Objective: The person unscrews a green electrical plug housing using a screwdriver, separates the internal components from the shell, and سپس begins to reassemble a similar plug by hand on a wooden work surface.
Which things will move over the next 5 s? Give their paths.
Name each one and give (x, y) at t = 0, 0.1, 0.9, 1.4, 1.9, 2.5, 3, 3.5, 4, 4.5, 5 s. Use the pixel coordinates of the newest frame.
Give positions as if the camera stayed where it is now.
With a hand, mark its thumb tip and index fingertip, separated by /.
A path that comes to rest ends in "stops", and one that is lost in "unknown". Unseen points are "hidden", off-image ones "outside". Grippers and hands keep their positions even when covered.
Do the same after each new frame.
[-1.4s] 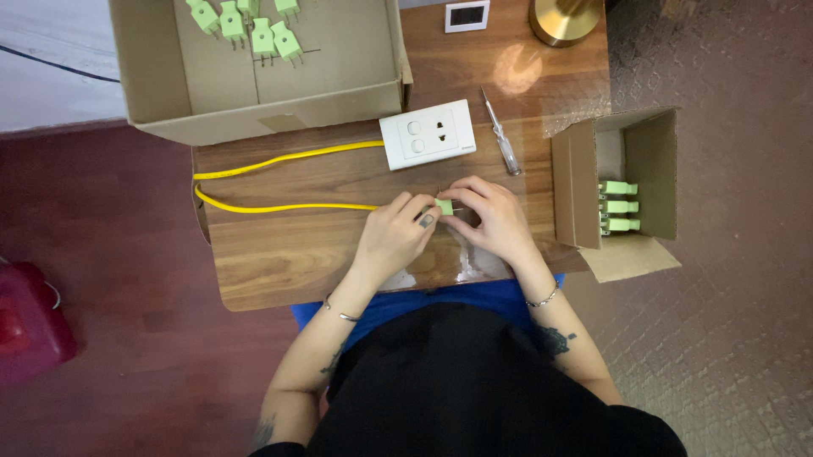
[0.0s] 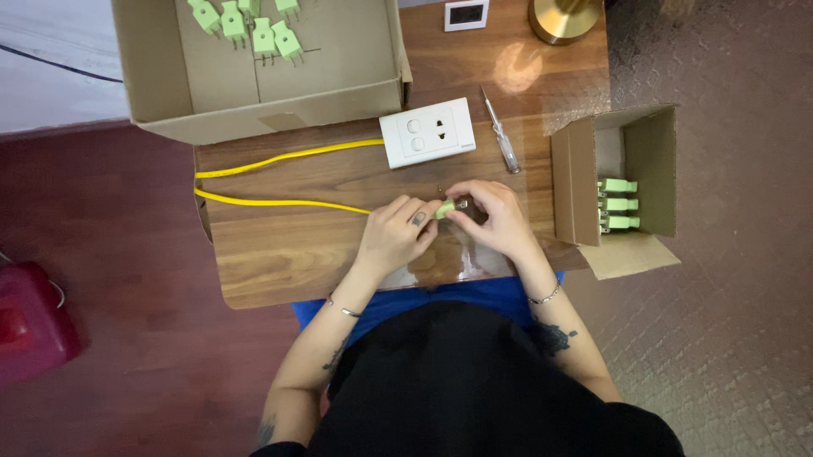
green electrical plug: (443, 209) (443, 206) (431, 178) stops
clear-handled tester screwdriver: (500, 135) (500, 135) (500, 135) (500, 135) (500, 135) (500, 132) (501, 135) (499, 200) (479, 214) stops
left hand: (431, 219)/(438, 206) (435, 219)/(439, 204) (427, 191)/(425, 180) stops
right hand: (447, 213)/(448, 194) (450, 208)/(451, 188) (445, 192)/(447, 187) (453, 186)/(454, 185) (438, 185)/(446, 186) (494, 157)/(504, 146) (503, 151)/(516, 150) (505, 210)/(510, 203) (485, 220)/(488, 214) (482, 218)/(485, 211) (482, 213)/(486, 199)

